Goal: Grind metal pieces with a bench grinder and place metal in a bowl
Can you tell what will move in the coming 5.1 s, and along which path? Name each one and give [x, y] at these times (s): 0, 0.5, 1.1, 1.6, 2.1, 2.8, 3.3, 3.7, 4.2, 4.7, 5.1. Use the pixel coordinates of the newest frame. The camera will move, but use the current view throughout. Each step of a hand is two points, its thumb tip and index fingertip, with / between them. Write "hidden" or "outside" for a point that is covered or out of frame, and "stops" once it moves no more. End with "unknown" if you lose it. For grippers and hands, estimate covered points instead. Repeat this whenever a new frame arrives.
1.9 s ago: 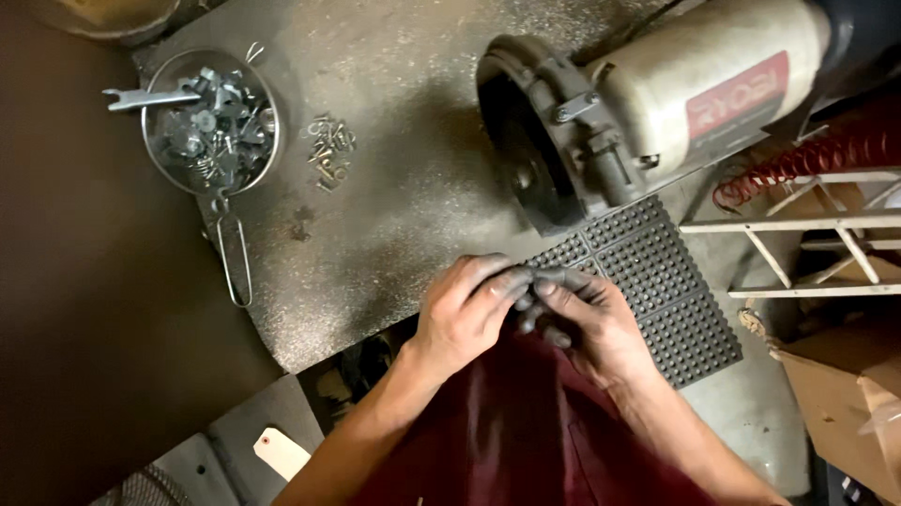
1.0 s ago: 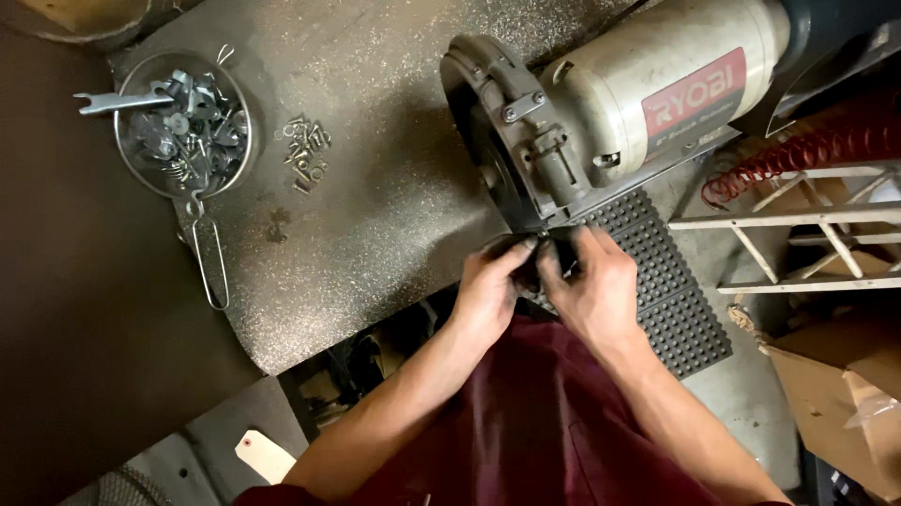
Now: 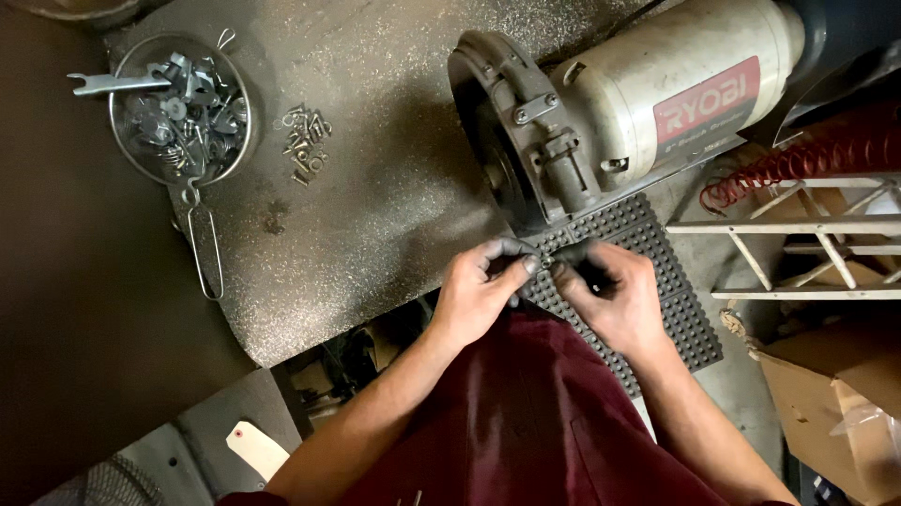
small silver metal washer: [546, 261] [547, 237] [545, 247] [544, 253] [542, 234] [550, 254] [540, 238] [539, 237] [538, 239] [528, 233] [536, 256]
left hand: [535, 263]/[533, 258] [543, 239]/[546, 240] [534, 252]/[534, 247] [528, 242]/[536, 247] [537, 226]/[546, 223] [540, 262]/[541, 257] [539, 233]/[538, 236] [537, 232]/[536, 235] [530, 238]/[527, 245] [524, 229]/[519, 237] [525, 259]/[527, 254]
right hand: [555, 268]/[556, 267] [560, 245]/[560, 245] [562, 250]/[559, 254] [537, 272]/[542, 257] [562, 234]/[563, 247] [572, 257]/[570, 257] [558, 239]/[558, 243] [559, 236]/[560, 249] [548, 233]/[548, 243] [537, 233]/[537, 240] [545, 253]/[545, 263]

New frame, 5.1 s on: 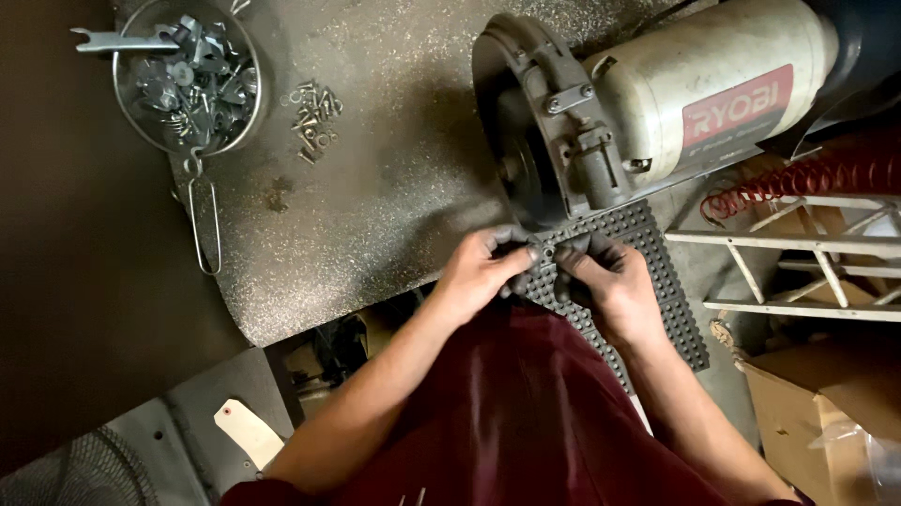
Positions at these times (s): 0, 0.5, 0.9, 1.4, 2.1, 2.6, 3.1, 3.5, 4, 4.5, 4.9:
small silver metal washer: [548, 253] [540, 232] [544, 230] [549, 230] [556, 253] [555, 235] [557, 239] [554, 254] [555, 261] [549, 248] [540, 236]
left hand: [536, 256]/[538, 251] [537, 233]/[527, 240] [539, 229]/[532, 239] [546, 229]/[537, 238] [546, 256]/[546, 242] [554, 235]/[552, 240] [555, 242]/[554, 249] [541, 254]/[541, 248] [542, 271]/[537, 277] [539, 259]/[540, 243] [529, 250]/[530, 245]
right hand: [557, 250]/[556, 261] [548, 231]/[547, 241] [551, 226]/[548, 235] [557, 229]/[556, 235] [566, 256]/[567, 251] [569, 233]/[569, 242] [553, 237]/[549, 252] [570, 255]/[565, 264] [563, 262]/[557, 264] [559, 252]/[552, 251] [551, 227]/[551, 235]

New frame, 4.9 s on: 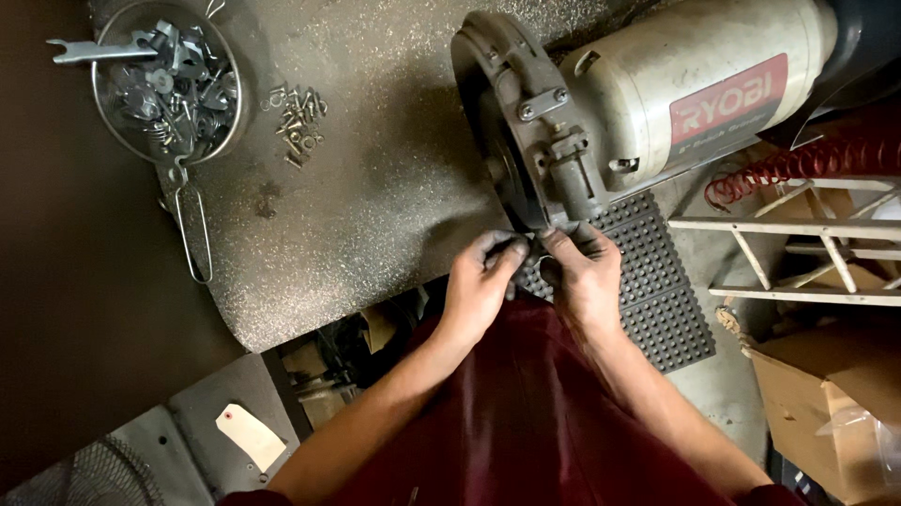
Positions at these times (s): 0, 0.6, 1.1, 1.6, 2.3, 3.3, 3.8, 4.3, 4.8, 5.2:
small silver metal washer: [532, 236] [533, 232] [539, 237] [531, 234] [527, 231] [531, 232] [549, 263] [543, 253] [533, 237] [535, 234]
left hand: [521, 251]/[523, 246] [532, 235]/[533, 237] [538, 243]/[538, 240] [534, 241]/[529, 240] [530, 237]/[528, 234] [536, 238]/[531, 234] [547, 273]/[544, 263] [537, 252]/[542, 256] [530, 241]/[526, 251] [534, 233]/[529, 248]
right hand: [542, 228]/[543, 235] [539, 221]/[541, 230] [549, 236]/[552, 242] [537, 231]/[538, 243] [533, 226]/[537, 241] [538, 230]/[540, 241] [555, 259]/[552, 256] [547, 260]/[553, 255] [547, 246]/[553, 250] [553, 243]/[554, 252]

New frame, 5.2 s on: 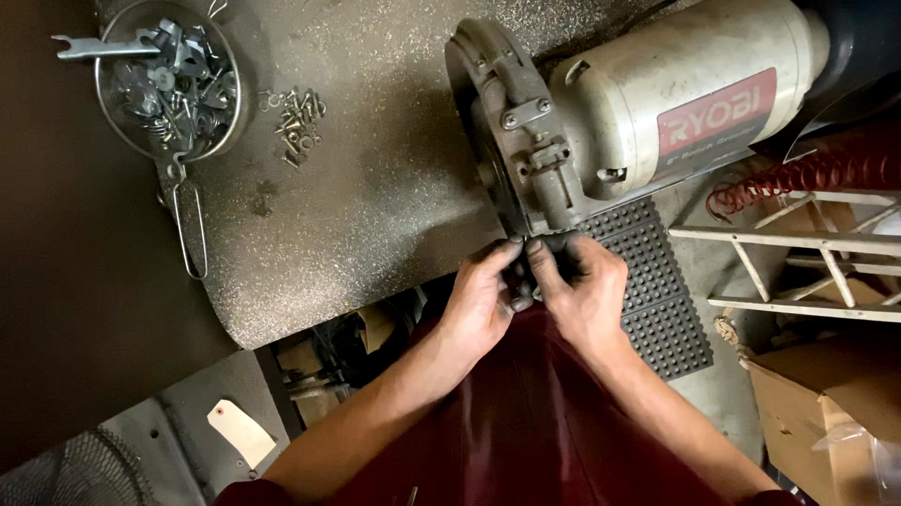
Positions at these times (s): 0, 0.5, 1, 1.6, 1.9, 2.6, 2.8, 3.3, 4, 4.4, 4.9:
small silver metal washer: [525, 239] [532, 244] [527, 241] [520, 242] [530, 244] [526, 243] [524, 241] [541, 259] [532, 246] stops
left hand: [525, 238]/[520, 253] [533, 240]/[533, 252] [523, 242]/[522, 245] [520, 244]/[522, 246] [525, 244]/[527, 246] [523, 247]/[524, 247] [521, 248]/[525, 248] [536, 260]/[537, 254] [528, 248]/[526, 250] stops

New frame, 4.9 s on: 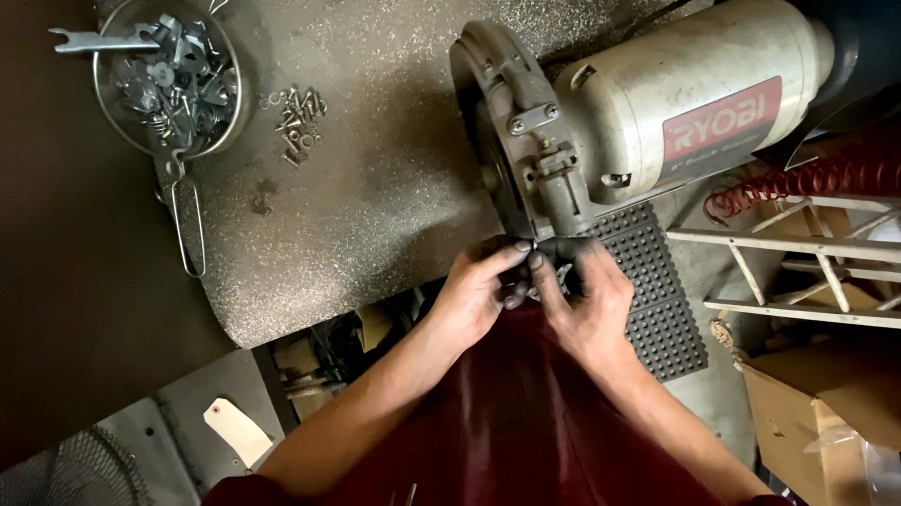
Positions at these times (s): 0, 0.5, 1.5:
small silver metal washer: [534, 247] [530, 248] [436, 323]
left hand: [530, 247]/[525, 250] [526, 250]/[525, 253] [428, 310]/[436, 298]
right hand: [538, 252]/[544, 255] [541, 249]/[544, 255] [447, 330]/[450, 316]

